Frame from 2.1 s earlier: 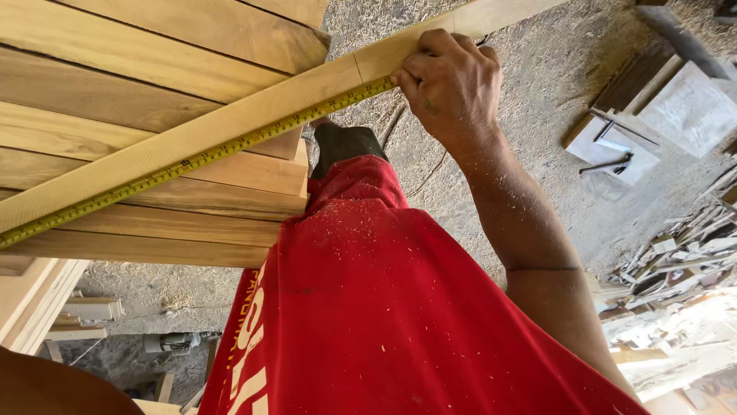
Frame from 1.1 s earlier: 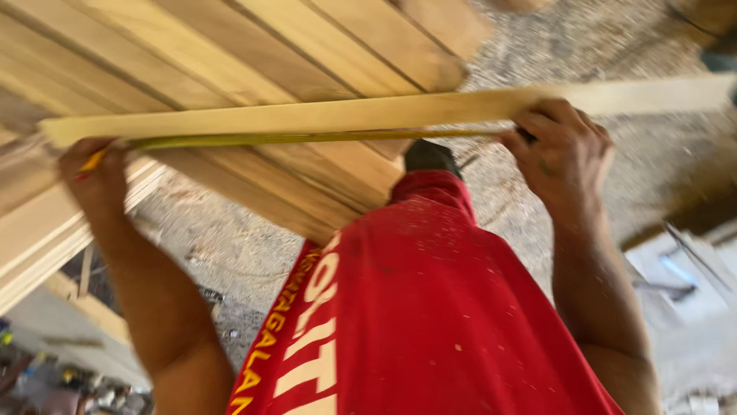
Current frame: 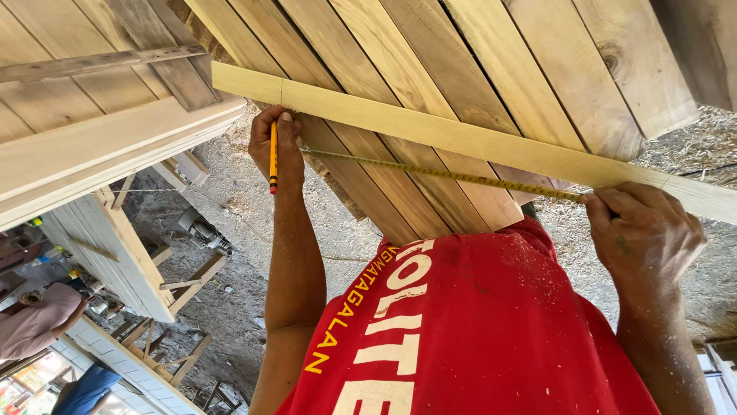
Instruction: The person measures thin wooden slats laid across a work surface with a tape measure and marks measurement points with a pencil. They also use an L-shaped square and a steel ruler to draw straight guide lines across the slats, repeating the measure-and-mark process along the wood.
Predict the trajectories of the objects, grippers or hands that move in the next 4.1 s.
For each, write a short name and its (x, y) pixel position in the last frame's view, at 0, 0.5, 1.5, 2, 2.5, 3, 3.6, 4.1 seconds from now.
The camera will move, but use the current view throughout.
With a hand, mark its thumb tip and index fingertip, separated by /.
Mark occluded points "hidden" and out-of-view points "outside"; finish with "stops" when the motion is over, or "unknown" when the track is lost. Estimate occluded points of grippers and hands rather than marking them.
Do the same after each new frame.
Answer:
black and yellow tape measure: (443, 174) (430, 154) (426, 154) (427, 157) (410, 154) (414, 155) (454, 160) (456, 159)
yellow pencil with red eraser: (274, 156) (271, 173) (268, 167) (265, 166) (247, 164) (274, 201) (383, 168) (385, 165)
left hand: (284, 114)/(282, 109) (283, 127)/(271, 116) (281, 122)/(274, 113) (279, 123)/(271, 114) (264, 124)/(257, 115) (287, 143)/(294, 136) (433, 157)/(429, 155) (435, 153)/(431, 152)
right hand: (600, 195)/(607, 198) (589, 189)/(598, 190) (584, 194)/(589, 197) (584, 196)/(586, 193) (565, 186)/(573, 186) (571, 185)/(578, 184) (572, 185)/(575, 182) (567, 184)/(573, 182)

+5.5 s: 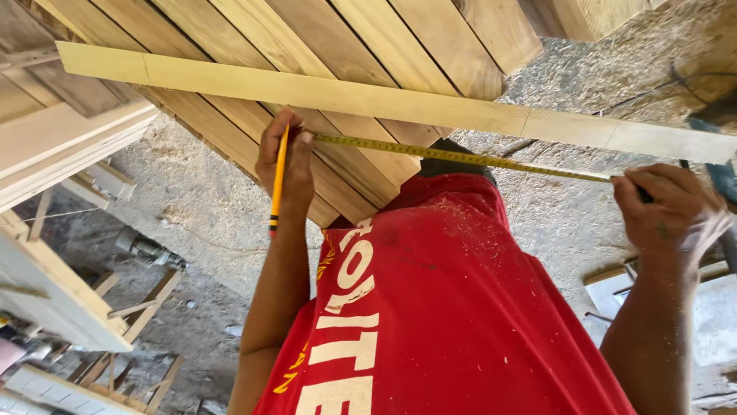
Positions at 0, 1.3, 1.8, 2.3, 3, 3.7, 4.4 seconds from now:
black and yellow tape measure: (461, 157) (485, 153) (478, 146) (477, 145) (489, 147) (479, 145) (478, 144)
yellow pencil with red eraser: (280, 175) (295, 176) (284, 167) (284, 167) (302, 172) (290, 167) (292, 165)
left hand: (306, 137)/(294, 120) (322, 129)/(313, 118) stops
right hand: (629, 187)/(631, 183) (640, 182)/(645, 179) (640, 168)/(641, 171) (639, 167)/(638, 168) (634, 167)/(636, 165) (641, 164)/(641, 167) (632, 163)/(633, 163)

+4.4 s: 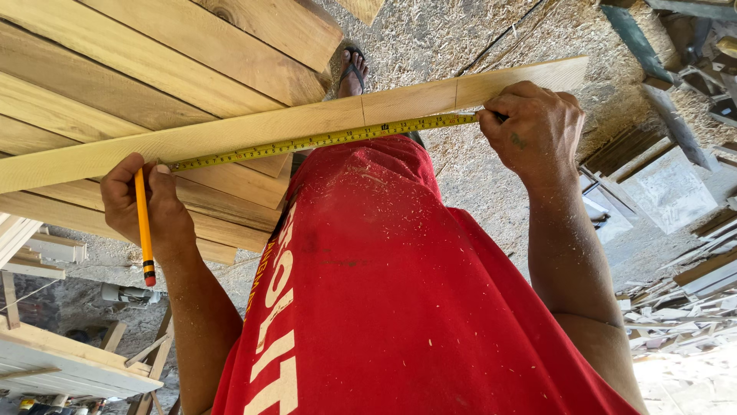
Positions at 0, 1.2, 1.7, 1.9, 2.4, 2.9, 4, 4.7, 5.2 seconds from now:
black and yellow tape measure: (328, 138) (340, 131) (341, 132) (396, 109) (352, 46) (338, 42) (193, 36) (218, 92) (218, 92)
yellow pencil with red eraser: (144, 224) (206, 207) (199, 204) (145, 249) (132, 199) (131, 196) (199, 234) (372, 181) (475, 150)
left hand: (160, 169)/(141, 161) (184, 158)/(150, 155) (179, 161)/(144, 153) (152, 177)/(122, 168) (169, 158)/(155, 167) (169, 156)/(155, 166) (203, 196)/(166, 185) (207, 137)/(186, 113) (482, 171)/(486, 155)
right hand: (489, 109)/(491, 108) (525, 101)/(535, 97) (538, 90)/(549, 85) (531, 95)/(540, 91) (504, 117)/(507, 110) (455, 113)/(460, 103) (108, 103)/(125, 12) (398, 166)/(409, 145) (520, 242)/(508, 236)

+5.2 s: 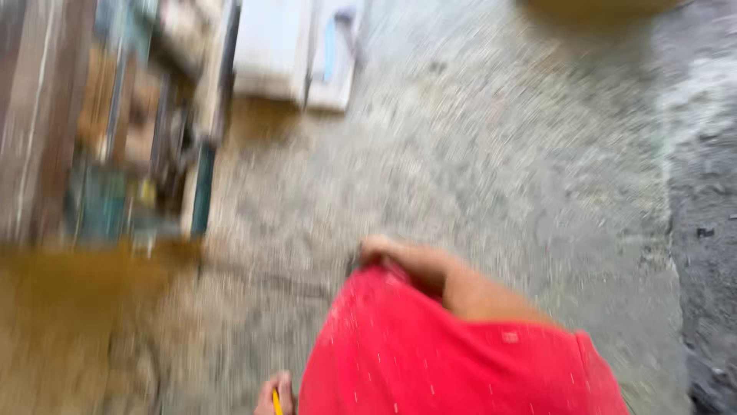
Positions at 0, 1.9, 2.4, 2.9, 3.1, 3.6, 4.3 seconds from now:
yellow pencil with red eraser: (278, 402) (398, 134) (422, 223) outside outside outside outside
left hand: (295, 366)/(286, 364) (423, 146)/(417, 163) (416, 246)/(418, 250) outside outside outside outside
right hand: (341, 260)/(352, 252) (401, 137)/(416, 145) (313, 310)/(312, 323) outside outside outside outside

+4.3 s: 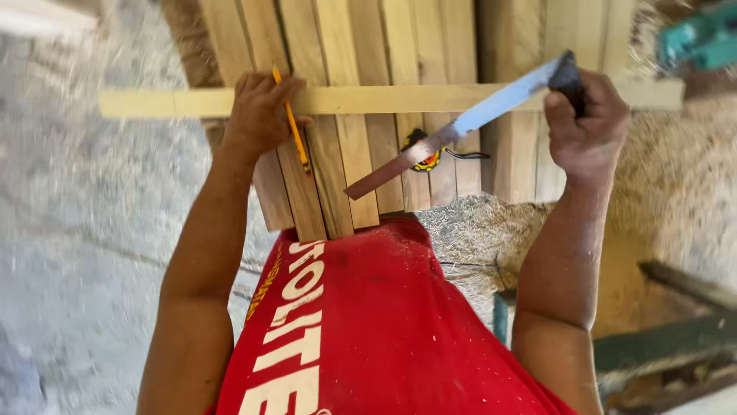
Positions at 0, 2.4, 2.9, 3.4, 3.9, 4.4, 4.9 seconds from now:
yellow pencil with red eraser: (294, 123) (313, 161) (308, 154) (279, 180) (228, 176) (295, 333) (259, 307)
steel L-shaped square with dark handle: (472, 120) hidden hidden (348, 144) (408, 119) (373, 205) (377, 218)
left hand: (311, 123)/(299, 83) (327, 135)/(329, 126) (326, 132)/(326, 123) (298, 157)/(299, 150) (243, 153)/(238, 141) (329, 341)/(344, 332) (299, 312)/(313, 301)

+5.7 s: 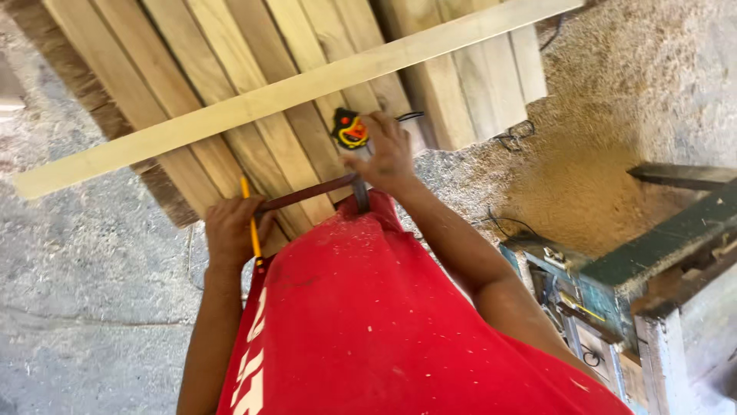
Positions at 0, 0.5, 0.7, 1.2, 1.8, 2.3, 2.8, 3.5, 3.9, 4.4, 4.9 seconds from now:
black and yellow tape measure: (350, 129) (376, 136) (377, 132) (372, 128) (371, 123) (371, 125) (343, 123) stops
yellow pencil with red eraser: (252, 222) (246, 221) (233, 214) (241, 209) (242, 207) (242, 204) (255, 205) (241, 172) (232, 154) (229, 148) (230, 147)
steel L-shaped square with dark handle: (317, 190) (311, 182) (290, 174) (296, 169) (296, 167) (296, 165) (310, 164) (305, 133) (296, 105) (292, 99) (288, 98)
left hand: (272, 214)/(262, 199) (267, 212)/(255, 200) (256, 201)/(240, 189) (257, 197)/(241, 189) (260, 194)/(243, 187) (261, 193)/(244, 185) (277, 189)/(262, 180) (269, 162)/(249, 134) (247, 137)/(229, 120) (242, 131)/(224, 111) (242, 132)/(224, 112)
right hand: (346, 158)/(363, 118) (373, 162)/(373, 113) (378, 168)/(386, 119) (374, 153)/(386, 114) (372, 149)/(386, 110) (377, 149)/(387, 110) (346, 160)/(344, 114) (342, 137)/(335, 115) (337, 105)/(326, 80) (333, 102)/(318, 74) (328, 96)/(317, 78)

